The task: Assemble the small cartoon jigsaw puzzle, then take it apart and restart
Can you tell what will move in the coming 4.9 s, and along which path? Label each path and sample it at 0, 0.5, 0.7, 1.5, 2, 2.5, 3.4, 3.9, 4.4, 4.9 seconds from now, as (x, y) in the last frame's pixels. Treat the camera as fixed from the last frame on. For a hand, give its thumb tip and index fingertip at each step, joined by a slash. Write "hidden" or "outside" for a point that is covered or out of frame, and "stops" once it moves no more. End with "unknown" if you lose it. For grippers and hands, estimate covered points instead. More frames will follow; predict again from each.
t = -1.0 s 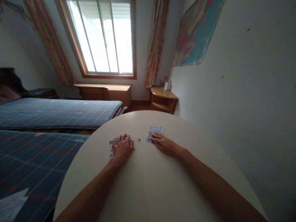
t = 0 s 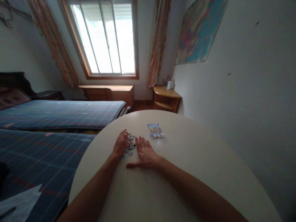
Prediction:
right hand: (126, 167)/(135, 138) (122, 151)/(124, 133) (122, 156)/(121, 137) (120, 149)/(127, 133) (160, 152)/(162, 138) (167, 149)/(164, 140) (166, 160)/(166, 149) stops

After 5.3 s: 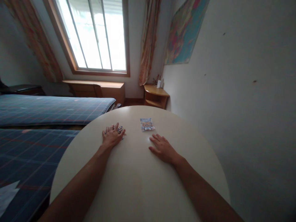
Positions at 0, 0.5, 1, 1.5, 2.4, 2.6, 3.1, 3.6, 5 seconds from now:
pile of jigsaw pieces: (115, 131) (129, 135) (128, 135) (129, 130) (130, 127) stops
blue patterned jigsaw piece: hidden hidden hidden hidden hidden hidden (141, 138) (146, 137) (148, 139)
left hand: (124, 130)/(118, 124) (135, 138)/(134, 131) (132, 134)/(131, 128) (138, 134)/(134, 124) (129, 133)/(130, 133) (130, 133)/(130, 134) (139, 138)/(139, 139) (128, 136)/(129, 134) (123, 134)/(126, 133)
right hand: (150, 148)/(150, 138) (150, 147)/(150, 138) (149, 145)/(150, 139) (149, 137)/(148, 135) (150, 142)/(147, 138) (150, 142)/(147, 138) (148, 142)/(145, 138) (147, 143)/(146, 137) (150, 141)/(149, 139)

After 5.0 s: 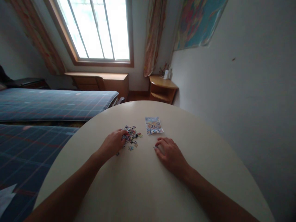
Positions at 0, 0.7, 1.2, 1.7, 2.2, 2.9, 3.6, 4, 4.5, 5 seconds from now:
light blue jigsaw piece: hidden hidden hidden hidden hidden hidden hidden (121, 141) (126, 135) (147, 149)
left hand: (123, 139)/(128, 136) (120, 137)/(125, 133) (122, 135)/(126, 131) (142, 148)/(149, 144) (144, 148)/(147, 146) (117, 138)/(118, 138) (119, 144)/(120, 143) (118, 145)/(120, 143) (127, 136)/(128, 137) (147, 148)/(144, 146)
right hand: (157, 149)/(156, 147) (157, 149)/(156, 147) (157, 149)/(155, 147) (155, 151)/(151, 146) (153, 151)/(147, 146) (155, 152)/(148, 144) (155, 152)/(149, 144) (155, 152)/(149, 145) (154, 152)/(149, 145) (149, 155)/(148, 147)

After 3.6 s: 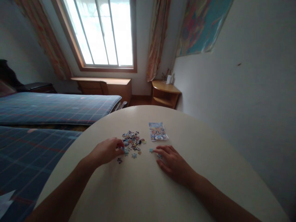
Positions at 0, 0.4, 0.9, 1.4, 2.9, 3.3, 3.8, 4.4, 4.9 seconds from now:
light blue jigsaw piece: (151, 150) (151, 150) (151, 150) (151, 150) (155, 149) (155, 149) stops
light blue jigsaw piece: hidden (123, 147) (129, 141) (151, 157) (152, 150) stops
left hand: (122, 151)/(123, 149) (121, 151)/(122, 149) (131, 142)/(131, 143) (152, 156)/(148, 154) (150, 156)/(157, 153) (150, 156)/(157, 153) (149, 157)/(155, 153) (150, 160)/(156, 152) (149, 160)/(156, 153)
right hand: (159, 160)/(153, 151) (159, 160)/(153, 152) (159, 160)/(153, 152) (153, 163)/(152, 155) (157, 151)/(156, 147) (158, 150)/(155, 147) (166, 154)/(158, 150) (168, 159)/(161, 153) (167, 160)/(160, 152)

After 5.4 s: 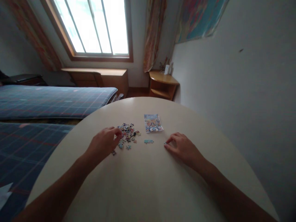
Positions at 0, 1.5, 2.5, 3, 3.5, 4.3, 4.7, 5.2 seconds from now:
blue patterned jigsaw piece: (166, 144) (149, 151) (153, 145) stops
left hand: (121, 136)/(122, 137) (146, 152)/(145, 150) (145, 151)/(151, 148) (145, 152)/(151, 150) (145, 152)/(152, 149) (145, 152)/(147, 154) stops
right hand: (166, 145)/(167, 144) (151, 154)/(147, 149) (154, 147)/(153, 143) (153, 149)/(157, 147) (150, 148)/(155, 147) (150, 147)/(157, 148) (155, 148)/(152, 146) (153, 148)/(151, 145)

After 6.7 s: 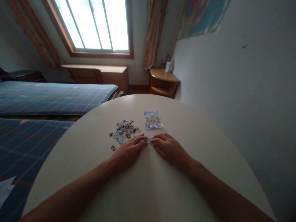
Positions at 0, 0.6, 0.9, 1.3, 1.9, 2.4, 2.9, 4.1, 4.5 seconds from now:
blue and white jigsaw piece: hidden hidden (120, 139) (121, 131) (149, 147) (155, 138) (151, 143) (156, 136) (158, 138)
left hand: (141, 146)/(150, 145) (116, 131)/(116, 132) (120, 142)/(119, 138) (122, 133)/(120, 135) (148, 147)/(144, 152) (143, 148)/(147, 141) (147, 149)/(150, 142) (149, 156)/(152, 143) (149, 155)/(152, 143)
right hand: (155, 145)/(151, 143) (158, 143)/(157, 137) (158, 142)/(157, 136) (159, 141)/(158, 135) (149, 151)/(148, 144) (157, 141)/(153, 136) (155, 144)/(151, 141) (158, 136)/(154, 134) (161, 135)/(157, 131)

